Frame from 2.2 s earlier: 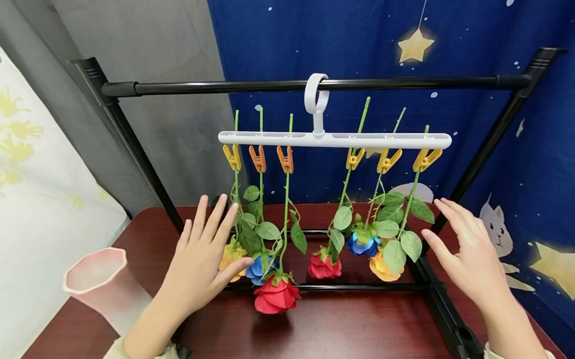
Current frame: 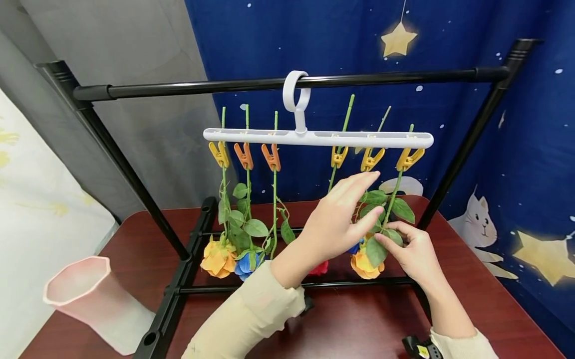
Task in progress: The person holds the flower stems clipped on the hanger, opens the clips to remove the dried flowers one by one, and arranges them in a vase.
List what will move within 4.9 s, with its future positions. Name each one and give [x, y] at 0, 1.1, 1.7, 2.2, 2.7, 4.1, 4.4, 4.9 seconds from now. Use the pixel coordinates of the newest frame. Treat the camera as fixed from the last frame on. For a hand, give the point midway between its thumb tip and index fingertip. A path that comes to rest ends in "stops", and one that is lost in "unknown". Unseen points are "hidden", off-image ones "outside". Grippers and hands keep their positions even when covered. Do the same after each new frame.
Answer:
yellow rose with leafy stem: [382, 229] [381, 235] [382, 235] [384, 235] [383, 232] [433, 208] [440, 208] [430, 217]
yellow clip: [408, 160] [409, 160] [413, 160] [415, 161] [413, 160] [415, 164] [424, 153] [424, 153]
left hand: [377, 191] [409, 160] [411, 170] [416, 166] [413, 165] [413, 166] [412, 172] [391, 211]
right hand: [373, 234] [372, 236] [371, 236] [374, 233] [375, 229] [424, 217] [433, 218] [422, 228]

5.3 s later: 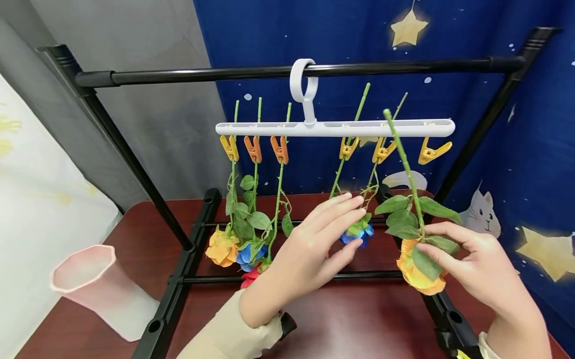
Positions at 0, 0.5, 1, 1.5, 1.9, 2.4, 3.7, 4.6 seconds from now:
yellow rose with leafy stem: [420, 229] [363, 251] [335, 268] [310, 267] [303, 271] [298, 274] [271, 255] [228, 191]
blue rose with thin stem: [365, 213] [365, 213] [365, 213] [365, 213] [365, 213] [365, 213] [365, 213] [364, 227]
left hand: [360, 228] [325, 252] [301, 271] [290, 260] [282, 264] [278, 270] [234, 246] [183, 196]
right hand: [415, 244] [365, 266] [332, 277] [314, 279] [304, 282] [299, 281] [368, 233] [350, 230]

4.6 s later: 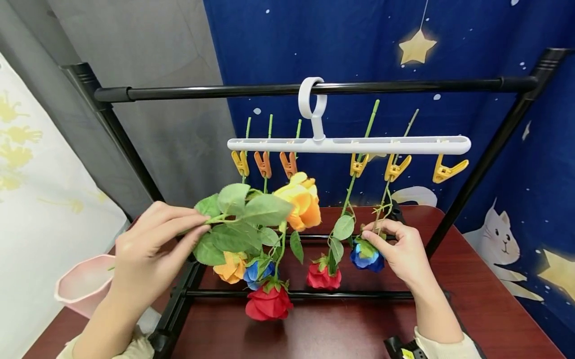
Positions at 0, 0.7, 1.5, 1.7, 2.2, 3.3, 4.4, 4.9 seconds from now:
yellow rose with leafy stem: [250, 214] [199, 203] [165, 212] [153, 213] [126, 211] [90, 217] [95, 254] [95, 254]
left hand: [202, 227] [151, 220] [124, 235] [118, 237] [104, 248] [97, 262] [165, 214] [239, 219]

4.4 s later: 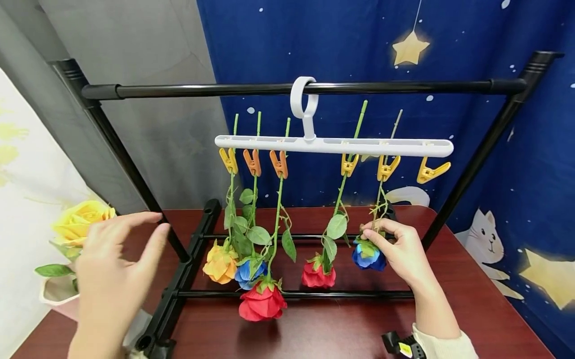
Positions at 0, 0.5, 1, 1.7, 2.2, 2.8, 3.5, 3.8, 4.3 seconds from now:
blue rose with thin stem: [374, 227] [373, 226] [372, 226] [371, 226] [370, 229] [370, 229] [372, 228] [379, 231] [382, 249]
left hand: [156, 221] [234, 222] [295, 221] [355, 185] [376, 172] [391, 175] [389, 185] [391, 184] [397, 179]
right hand: [360, 232] [359, 231] [357, 232] [356, 234] [357, 236] [354, 238] [357, 236] [364, 239] [368, 260]

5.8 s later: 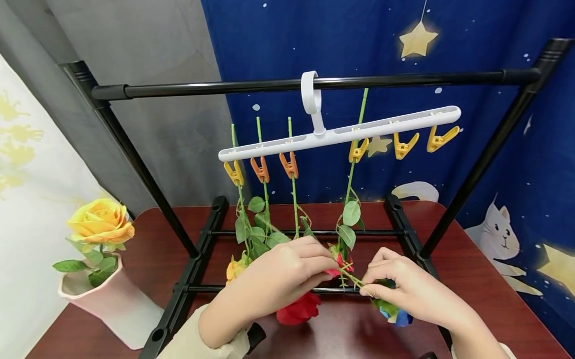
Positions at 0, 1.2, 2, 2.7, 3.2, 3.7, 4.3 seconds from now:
blue rose with thin stem: [359, 284] [330, 283] [298, 256] [269, 227] [259, 225] [259, 227] [219, 206]
red rose with leafy stem: [345, 227] [345, 227] [345, 227] [345, 227] [335, 222] [343, 225] [340, 228]
left hand: [331, 276] [294, 281] [252, 261] [216, 243] [207, 241] [212, 242] [167, 233]
right hand: [358, 295] [330, 295] [358, 239] [339, 234] [336, 230] [338, 234] [330, 240]

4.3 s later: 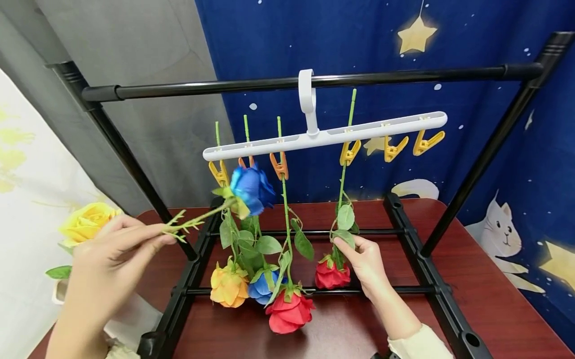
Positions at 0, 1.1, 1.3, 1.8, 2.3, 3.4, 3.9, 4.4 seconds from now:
blue rose with thin stem: [216, 209] [99, 202] [98, 207] [92, 233] [91, 233] [109, 251] [95, 287] [105, 289]
red rose with leafy stem: [340, 233] [351, 231] [351, 231] [356, 231] [362, 228] [363, 227] [371, 223] [371, 225]
left hand: [162, 238] [88, 251] [88, 259] [100, 297] [100, 298] [97, 296] [82, 313] [97, 316]

